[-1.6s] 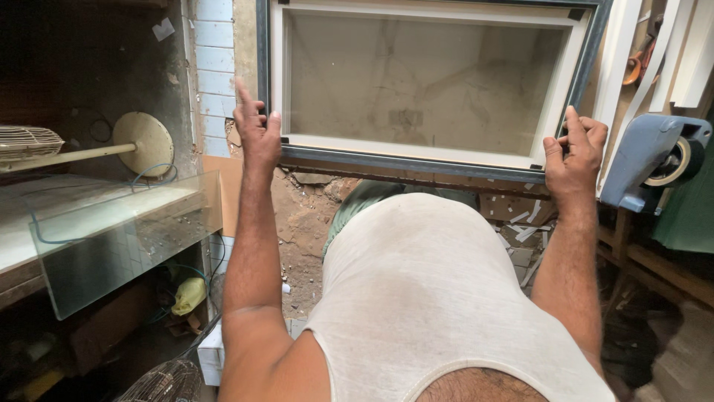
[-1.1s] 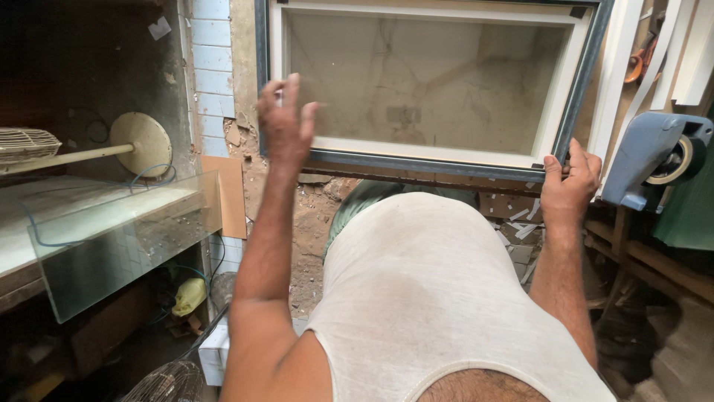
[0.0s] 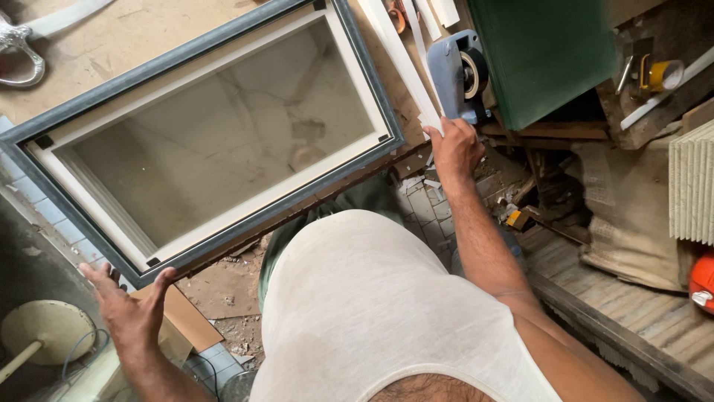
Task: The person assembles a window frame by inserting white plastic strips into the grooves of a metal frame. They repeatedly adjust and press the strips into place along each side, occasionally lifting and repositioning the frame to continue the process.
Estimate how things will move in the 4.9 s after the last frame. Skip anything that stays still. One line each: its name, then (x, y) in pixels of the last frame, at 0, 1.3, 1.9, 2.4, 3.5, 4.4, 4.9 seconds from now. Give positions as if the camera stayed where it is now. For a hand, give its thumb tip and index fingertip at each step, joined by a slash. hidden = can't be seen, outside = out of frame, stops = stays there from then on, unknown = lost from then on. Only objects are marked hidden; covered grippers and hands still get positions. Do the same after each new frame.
long white plastic strip: (396, 56) (264, 198) (269, 198) stops
long white plastic strip: hidden (394, 50) (394, 50) (398, 47) (208, 97) (184, 75) (185, 72)
left hand: (176, 269)/(79, 265) (175, 262)/(155, 251) (155, 267)/(145, 265) (114, 262)/(111, 259) (72, 170)/(59, 162) (13, 128)/outside outside
right hand: (428, 128)/(442, 121) (380, 128)/(388, 120) (391, 130)/(402, 112) (430, 123)/(439, 119) (336, 8)/outside outside outside

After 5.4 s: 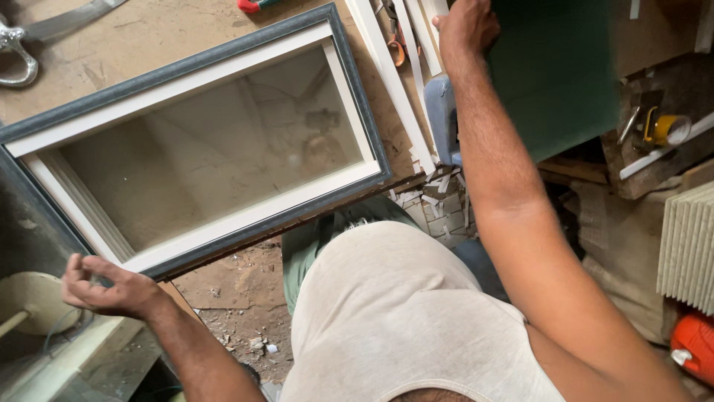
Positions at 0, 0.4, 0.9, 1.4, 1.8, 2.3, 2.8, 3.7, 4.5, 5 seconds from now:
short white plastic strip: (435, 11) (439, 17) (349, 104) (349, 105) (351, 105) (350, 100) (350, 98) (355, 99) (353, 98) (352, 94)
piece of black tape: hidden hidden hidden hidden hidden hidden hidden (431, 191) (373, 170) (375, 170)
left hand: (83, 262)/(76, 257) (128, 236)/(121, 232) (328, 120)/(323, 107) (342, 130)/(336, 104) (347, 136)/(343, 105) (346, 134)/(343, 105) (346, 133)/(344, 105) (358, 166)/(347, 105) (356, 173)/(344, 104) (356, 173)/(342, 104)
right hand: (435, 6)/outside (435, 1)/(449, 10) (359, 135)/(362, 132) (361, 138)/(371, 133) (401, 144)/(410, 135) (469, 152)/(471, 150) (477, 151)/(473, 153) (436, 178)/(431, 177) (375, 170)/(389, 156) (372, 170)/(387, 158)

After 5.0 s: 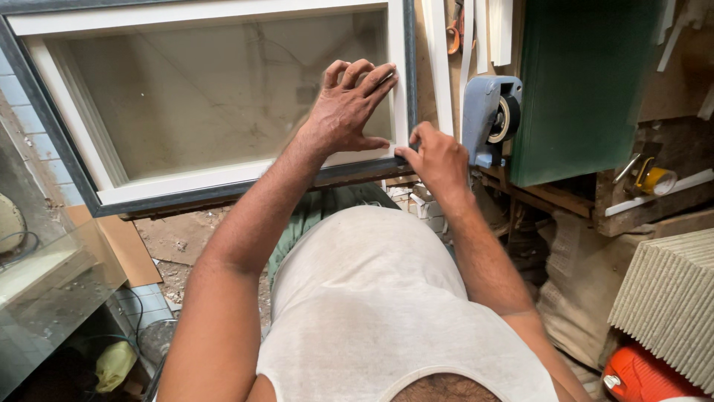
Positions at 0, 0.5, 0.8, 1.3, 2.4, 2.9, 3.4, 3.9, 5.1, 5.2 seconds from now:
piece of black tape: hidden hidden hidden hidden (472, 149) (423, 25) outside outside outside outside
left hand: (382, 150)/(388, 76) (383, 152)/(390, 77) (383, 150)/(394, 78) (383, 153)/(394, 81) (428, 133)/(424, 93) (406, 53)/(403, 48) (391, 18)/outside (391, 27)/outside (388, 28)/outside (386, 28)/outside
right hand: (398, 152)/(416, 143) (401, 178)/(422, 172) (511, 150)/(519, 149) (508, 156)/(501, 158) (444, 165)/(455, 149) (404, 78)/(446, 15) outside outside (505, 19)/(522, 17) (505, 25)/(515, 36)

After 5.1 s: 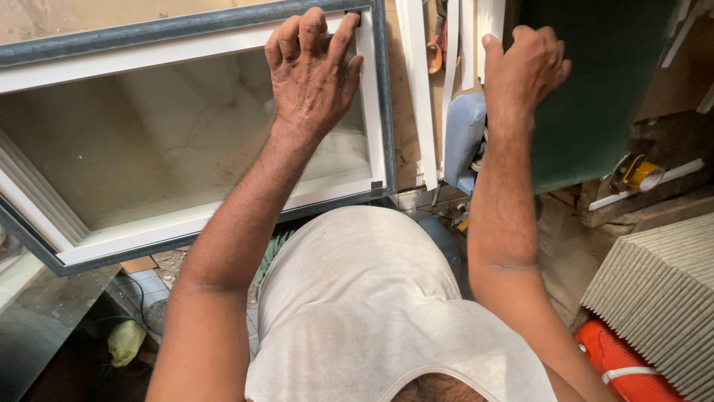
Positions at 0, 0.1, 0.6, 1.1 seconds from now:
short white plastic strip: (491, 22) (490, 24) (505, 22) (379, 107)
piece of black tape: (354, 17) (355, 12) (357, 25) (370, 59)
left hand: (356, 59)/(354, 12) (353, 61)/(352, 10) (352, 61)/outside (398, 161)/(406, 139)
right hand: (491, 38)/(511, 37) (492, 42)/(503, 55) (508, 54)/(513, 65) (480, 206)/(481, 188)

